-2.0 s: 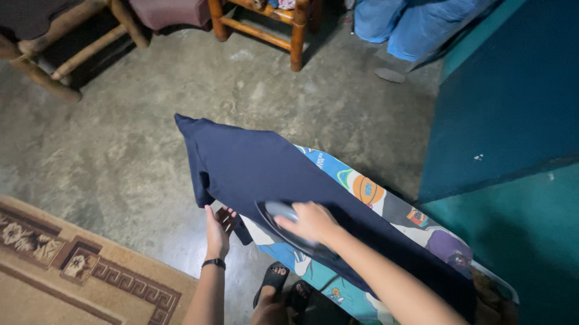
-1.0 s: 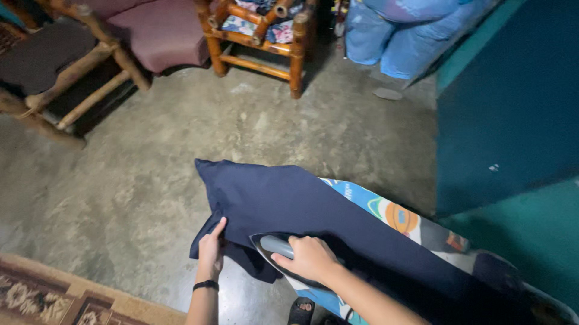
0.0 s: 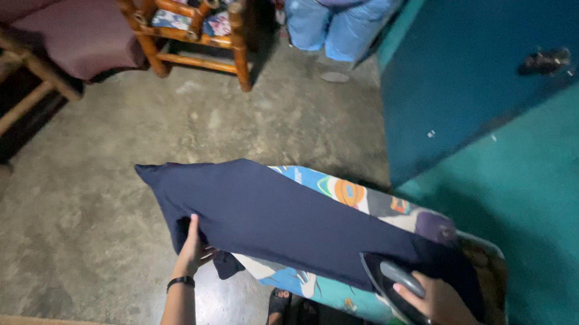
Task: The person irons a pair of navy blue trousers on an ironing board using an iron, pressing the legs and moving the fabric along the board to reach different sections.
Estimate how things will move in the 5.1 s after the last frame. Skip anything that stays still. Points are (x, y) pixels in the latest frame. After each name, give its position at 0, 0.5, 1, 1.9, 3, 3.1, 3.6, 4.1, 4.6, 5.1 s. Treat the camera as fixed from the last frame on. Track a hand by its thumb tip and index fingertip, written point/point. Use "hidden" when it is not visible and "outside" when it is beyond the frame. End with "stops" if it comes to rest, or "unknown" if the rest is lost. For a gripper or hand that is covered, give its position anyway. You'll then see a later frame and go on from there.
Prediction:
black and grey iron: (400, 288) (345, 245) (256, 194) (368, 236) (302, 195) (314, 203) (421, 268) (305, 252) (378, 282) (382, 287)
navy blue trousers: (289, 221) (266, 199) (269, 198) (274, 204) (278, 208) (278, 208) (278, 208) (278, 208) (273, 217) (271, 211)
left hand: (193, 216)/(208, 233) (169, 163)/(138, 161) (180, 161)/(181, 174) (196, 158)/(177, 151) (223, 235)/(212, 229) (222, 235)/(213, 228) (219, 238)/(212, 232) (214, 241)/(207, 234) (192, 216)/(193, 219) (181, 215)/(182, 218)
right hand: (402, 294)/(407, 287) (346, 255)/(354, 245) (249, 195)/(265, 184) (360, 242)/(384, 236) (288, 186)/(303, 182) (301, 193)/(313, 189) (419, 267)/(426, 262) (295, 252)/(310, 244) (365, 282)/(368, 273) (374, 289)/(379, 279)

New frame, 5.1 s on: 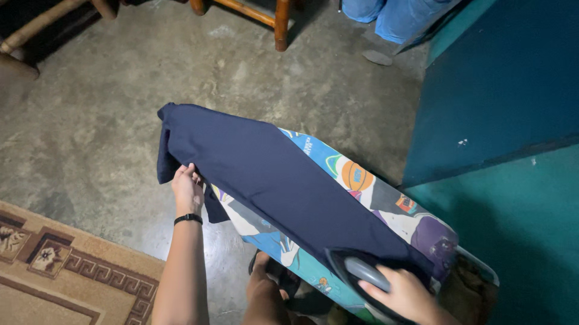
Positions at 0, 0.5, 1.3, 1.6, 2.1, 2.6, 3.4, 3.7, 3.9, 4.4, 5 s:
black and grey iron: (371, 283) (268, 204) (370, 243) (342, 230) (338, 255) (401, 278) (432, 279) (406, 260) (363, 225) (335, 197) (394, 279)
navy blue trousers: (279, 181) (271, 166) (280, 185) stops
left hand: (191, 161)/(190, 164) (181, 143)/(179, 149) (208, 166)/(213, 171) (218, 181)/(209, 171) (220, 183)/(217, 173) (216, 188)/(207, 179) (234, 194)/(211, 185) stops
right hand: (363, 283)/(369, 275) (255, 201)/(275, 197) (366, 239)/(375, 236) (331, 229)/(341, 226) (328, 254)/(343, 251) (394, 276)/(406, 273) (426, 276)/(435, 267) (400, 257)/(415, 246) (356, 219)/(373, 213) (323, 185)/(340, 184) (385, 274)/(393, 268)

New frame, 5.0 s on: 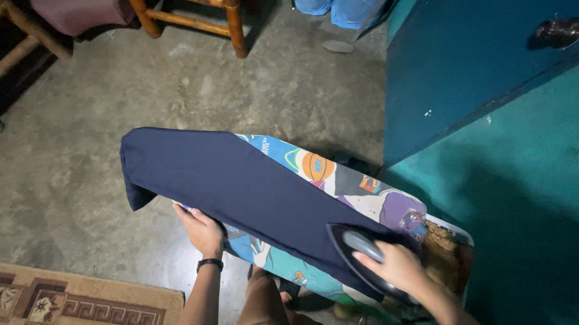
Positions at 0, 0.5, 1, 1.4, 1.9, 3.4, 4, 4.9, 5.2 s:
black and grey iron: (366, 258) (303, 240) (384, 287) (301, 245) (374, 251) (330, 224) (240, 150) (298, 219) (308, 227)
navy blue trousers: (252, 190) (252, 190) (252, 190) (252, 190) (252, 190) (252, 190) (252, 190) (266, 180) (271, 182)
left hand: (194, 210)/(172, 203) (193, 212)/(172, 207) (193, 210)/(171, 205) (194, 210)/(172, 204) (193, 212)/(170, 206) (199, 208)/(176, 202) (191, 206)/(182, 200) (150, 178)/(150, 185) (149, 178)/(148, 188)
right hand: (356, 256)/(364, 248) (288, 238)/(309, 232) (374, 290)/(386, 277) (286, 243)/(305, 238) (361, 244)/(382, 240) (319, 220)/(339, 211) (221, 138)/(246, 136) (290, 219)/(305, 220) (299, 228)/(311, 230)

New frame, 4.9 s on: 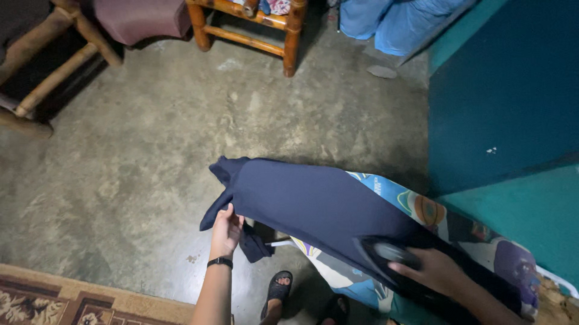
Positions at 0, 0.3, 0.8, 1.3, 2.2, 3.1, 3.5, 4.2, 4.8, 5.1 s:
black and grey iron: (398, 266) (407, 275) (301, 237) (405, 293) (368, 225) (394, 226) (339, 178) (417, 288) (326, 236) (338, 253)
navy blue trousers: (337, 212) (340, 215) (346, 214) (338, 218) (348, 225) stops
left hand: (230, 204)/(231, 211) (227, 203)/(226, 213) (218, 203)/(218, 211) (214, 199)/(218, 202) (295, 249)/(274, 234) (298, 241)/(277, 228) (294, 240)/(273, 225) (297, 246)/(274, 233) (251, 237)/(251, 232) (243, 233)/(245, 231)
right hand: (392, 266)/(402, 267) (400, 276)/(406, 277) (287, 237)/(308, 233) (393, 284)/(411, 284) (359, 212)/(376, 208) (384, 213)/(396, 208) (325, 161)/(341, 156) (403, 283)/(415, 279) (308, 228)/(325, 224) (325, 246)/(343, 244)

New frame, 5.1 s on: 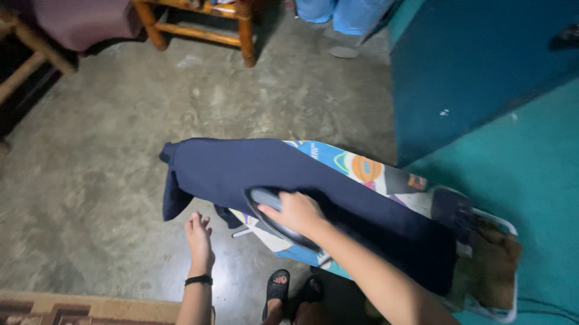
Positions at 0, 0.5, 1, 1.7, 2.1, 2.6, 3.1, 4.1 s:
black and grey iron: (279, 215) (413, 277) (344, 230) (434, 249) (396, 226) (335, 239) (421, 293) (366, 220)
left hand: (196, 214)/(200, 213) (235, 210)/(231, 205) (240, 213)/(225, 213) (240, 211)/(226, 211) (240, 211)/(228, 212) (238, 214)/(227, 215) (239, 213)/(227, 214) (222, 224)/(235, 221)
right hand: (263, 209)/(285, 207) (401, 269)/(417, 271) (327, 223)/(348, 223) (423, 240)/(437, 240) (385, 219)/(395, 216) (321, 238)/(339, 234) (414, 298)/(421, 289) (352, 210)/(372, 208)

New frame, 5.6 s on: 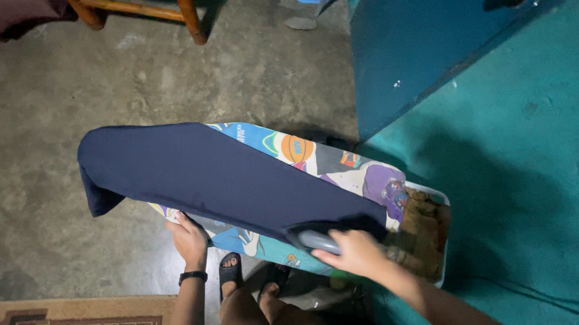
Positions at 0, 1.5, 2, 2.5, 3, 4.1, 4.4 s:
black and grey iron: (327, 247) (215, 148) (201, 171) (254, 202) (160, 143) (427, 239) (427, 233)
navy blue trousers: (223, 181) (223, 181) (238, 158) (239, 165) (213, 157) (209, 192) (228, 211)
left hand: (179, 213)/(179, 217) (141, 201)/(162, 199) (109, 192)/(123, 196) (110, 173)/(141, 178) (47, 164)/(55, 164) (19, 124)/(31, 122) (121, 145)/(138, 140)
right hand: (316, 255)/(331, 239) (206, 139)/(232, 137) (194, 172)/(220, 166) (253, 210)/(266, 203) (154, 142)/(188, 140) (432, 223)/(447, 225) (372, 203)/(381, 192)

